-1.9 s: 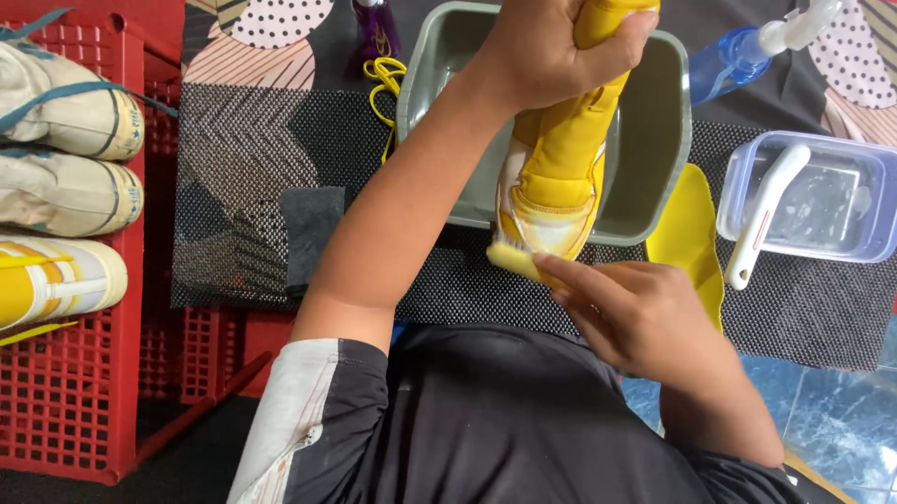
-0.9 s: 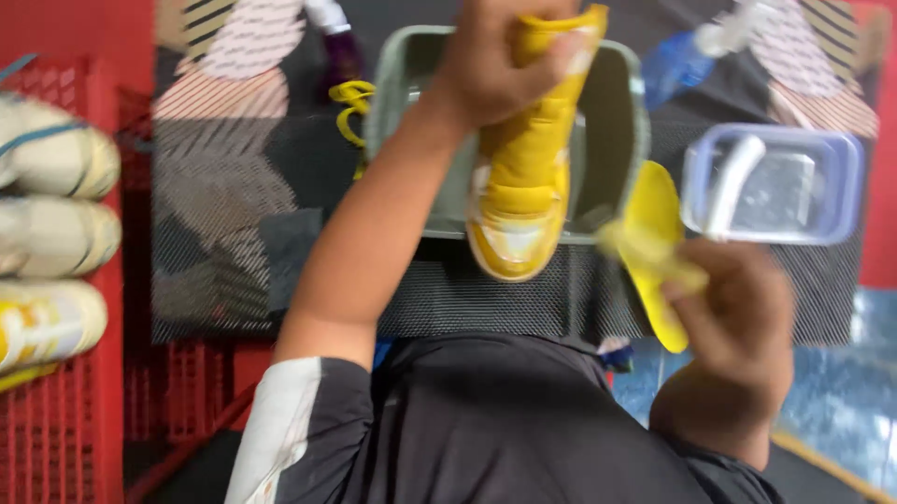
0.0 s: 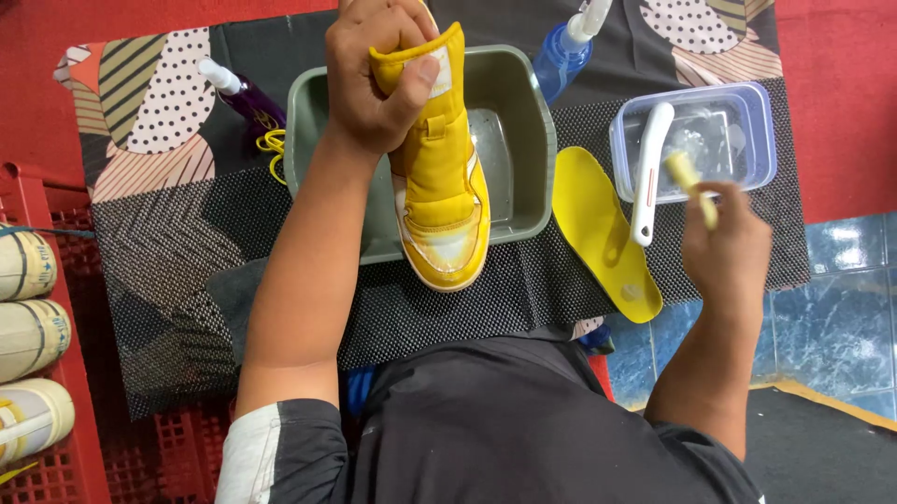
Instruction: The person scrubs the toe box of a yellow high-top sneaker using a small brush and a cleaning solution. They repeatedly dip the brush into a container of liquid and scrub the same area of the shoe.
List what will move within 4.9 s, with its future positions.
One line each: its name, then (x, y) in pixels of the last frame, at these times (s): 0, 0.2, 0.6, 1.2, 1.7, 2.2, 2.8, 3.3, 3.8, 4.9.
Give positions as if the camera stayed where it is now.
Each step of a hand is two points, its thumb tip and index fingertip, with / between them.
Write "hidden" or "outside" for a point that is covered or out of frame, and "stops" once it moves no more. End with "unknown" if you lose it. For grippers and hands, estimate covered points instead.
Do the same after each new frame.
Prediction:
small pale yellow brush: (692, 186) (679, 182) (680, 186) (667, 158) (678, 178) (665, 191) (676, 156) (689, 177) (692, 181) (698, 179)
right hand: (696, 196)/(709, 188) (677, 198)/(689, 186) (686, 202)/(691, 191) (673, 172)/(679, 160) (683, 194)/(686, 180) (662, 203)/(682, 190) (674, 169)/(688, 158) (693, 193)/(705, 186) (692, 199)/(708, 189) (701, 208)/(709, 198)

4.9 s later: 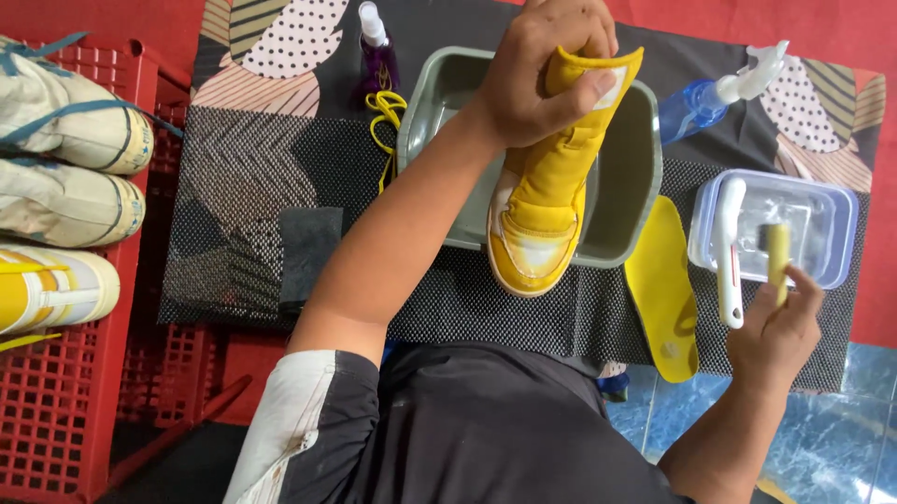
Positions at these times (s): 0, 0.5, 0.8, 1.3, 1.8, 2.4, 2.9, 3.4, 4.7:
small pale yellow brush: (776, 259) (779, 262) (785, 269) (796, 272) (794, 269) (730, 281) (550, 296) (559, 294) (603, 265)
right hand: (770, 287)/(781, 280) (769, 294)/(793, 282) (769, 301)/(788, 287) (774, 305)/(793, 286) (774, 304)/(793, 285) (746, 296)/(760, 280) (588, 323)/(565, 300) (602, 311)/(583, 283) (632, 271)/(628, 255)

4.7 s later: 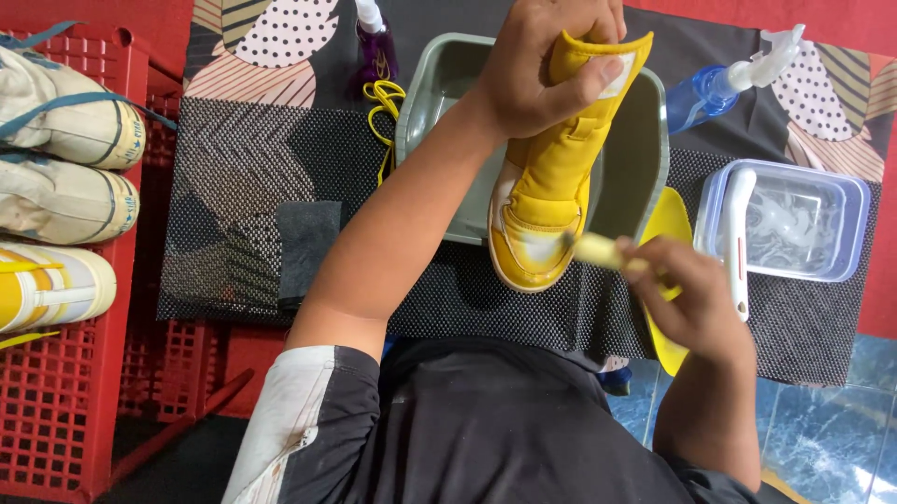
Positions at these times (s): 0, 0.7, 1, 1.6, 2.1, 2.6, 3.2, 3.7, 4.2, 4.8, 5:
small pale yellow brush: (607, 255) (587, 278) (596, 271) (574, 254) (558, 250) (534, 241) (542, 270) (525, 232) (546, 258) (572, 280) (570, 257)
right hand: (637, 261)/(633, 244) (614, 304)/(599, 278) (620, 300)/(608, 274) (613, 282)/(603, 260) (605, 290)/(580, 253) (577, 281)/(556, 250) (589, 306)/(567, 266) (572, 269)/(545, 231) (586, 284)/(566, 245) (613, 294)/(598, 263) (622, 276)/(604, 236)

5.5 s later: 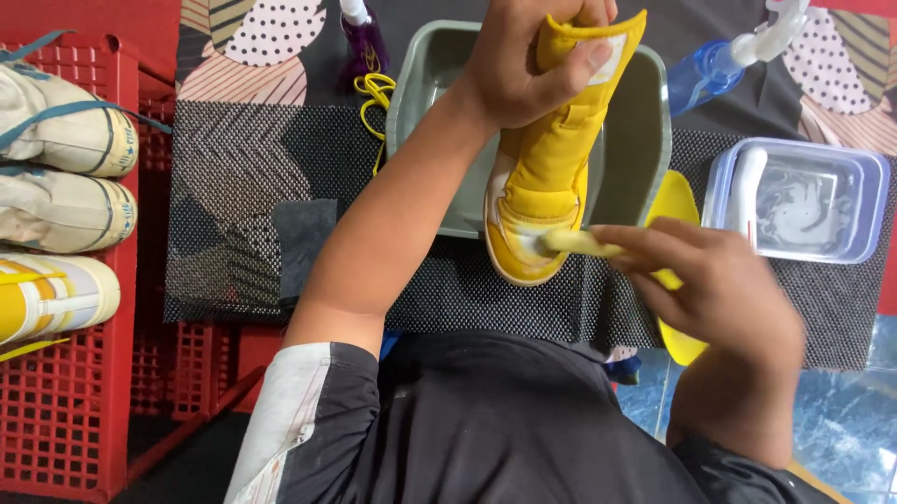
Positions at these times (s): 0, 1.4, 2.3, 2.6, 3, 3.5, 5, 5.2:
small pale yellow brush: (577, 244) (533, 248) (524, 229) (587, 252) (581, 270) (608, 228) (569, 277) (589, 240)
left hand: (598, 46)/(593, 24) (597, 47)/(592, 28) (604, 45)/(594, 25) (596, 42)/(588, 36) (598, 44)/(577, 45) (597, 47)/(574, 43) (591, 45)/(570, 36) (590, 47)/(572, 35)
right hand: (627, 274)/(597, 235) (583, 286)/(554, 240) (568, 262)/(547, 220) (625, 282)/(608, 243) (612, 294)/(595, 259) (632, 259)/(626, 221) (599, 296)/(584, 260) (622, 260)/(618, 224)

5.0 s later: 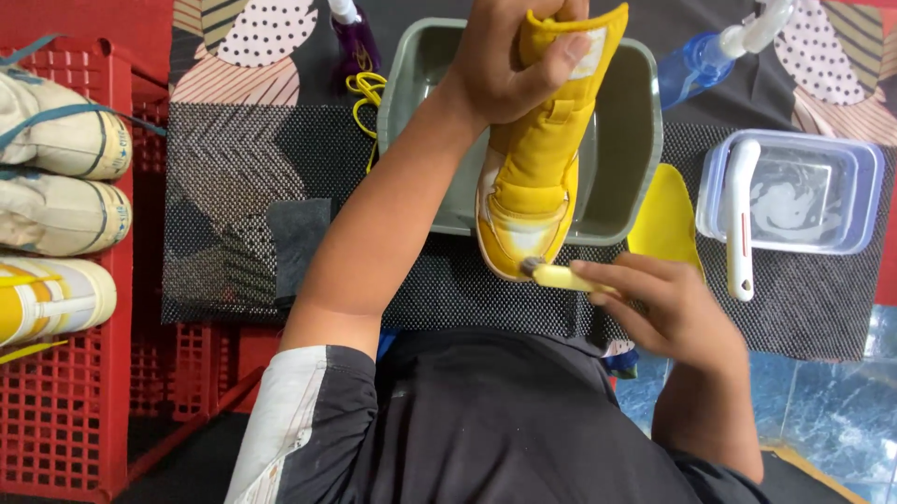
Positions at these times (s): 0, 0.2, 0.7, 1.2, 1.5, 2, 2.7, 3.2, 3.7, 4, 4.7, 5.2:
small pale yellow brush: (568, 279) (587, 242) (577, 275) (555, 276) (553, 275) (549, 274) (565, 266) (565, 237) (570, 230) (561, 238) (565, 247) (569, 264)
left hand: (582, 50)/(562, 41) (580, 52)/(563, 40) (580, 45)/(564, 36) (571, 10)/(566, 26) outside/(574, 17) (568, 4)/(567, 25) (592, 14)/(578, 31) (587, 16)/(570, 32) (582, 7)/(578, 29) (590, 9)/(583, 28) (584, 10)/(582, 17) (582, 9)/(582, 21)
right hand: (598, 297)/(582, 261) (620, 260)/(615, 225) (601, 303)/(581, 272) (593, 297)/(574, 260) (592, 298)/(570, 264) (586, 295)/(568, 260) (608, 277)/(592, 246) (606, 256)/(590, 220) (604, 264)/(589, 234) (605, 257)/(589, 224) (613, 293)/(577, 254) (604, 301)/(582, 275)

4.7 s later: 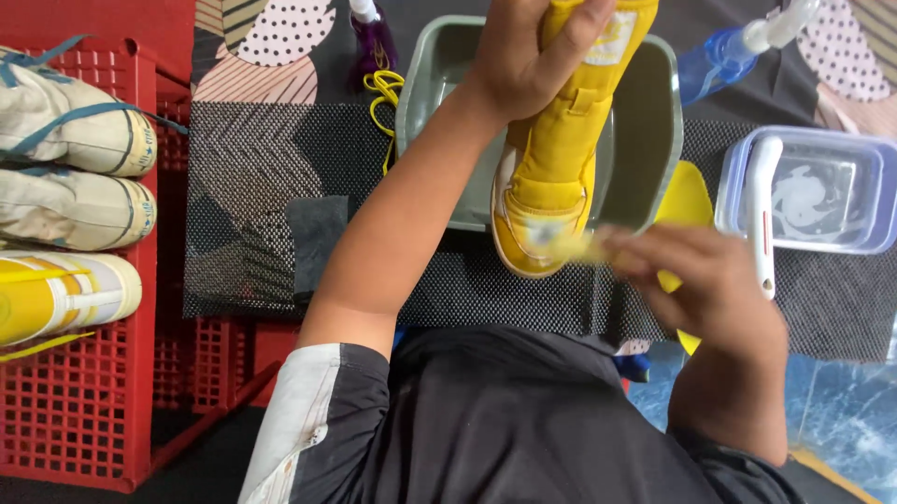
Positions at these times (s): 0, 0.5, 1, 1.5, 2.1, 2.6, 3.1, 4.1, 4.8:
small pale yellow brush: (576, 248) (580, 266) (562, 294) (574, 275) (556, 295) (568, 266) (622, 250) (576, 273) (599, 257)
left hand: (602, 12)/(599, 19) (600, 11)/(599, 23) (599, 12)/(598, 24) (597, 16)/(592, 30) (600, 16)/(589, 33) (605, 30)/(584, 34) (591, 8)/(580, 31) (598, 7)/(590, 31) (589, 15)/(590, 16)
right hand: (623, 295)/(588, 256) (614, 303)/(592, 276) (603, 312)/(580, 283) (626, 280)/(609, 255) (608, 305)/(581, 271) (622, 280)/(606, 243) (649, 289)/(639, 280) (628, 280)/(607, 242) (613, 288)/(599, 256)

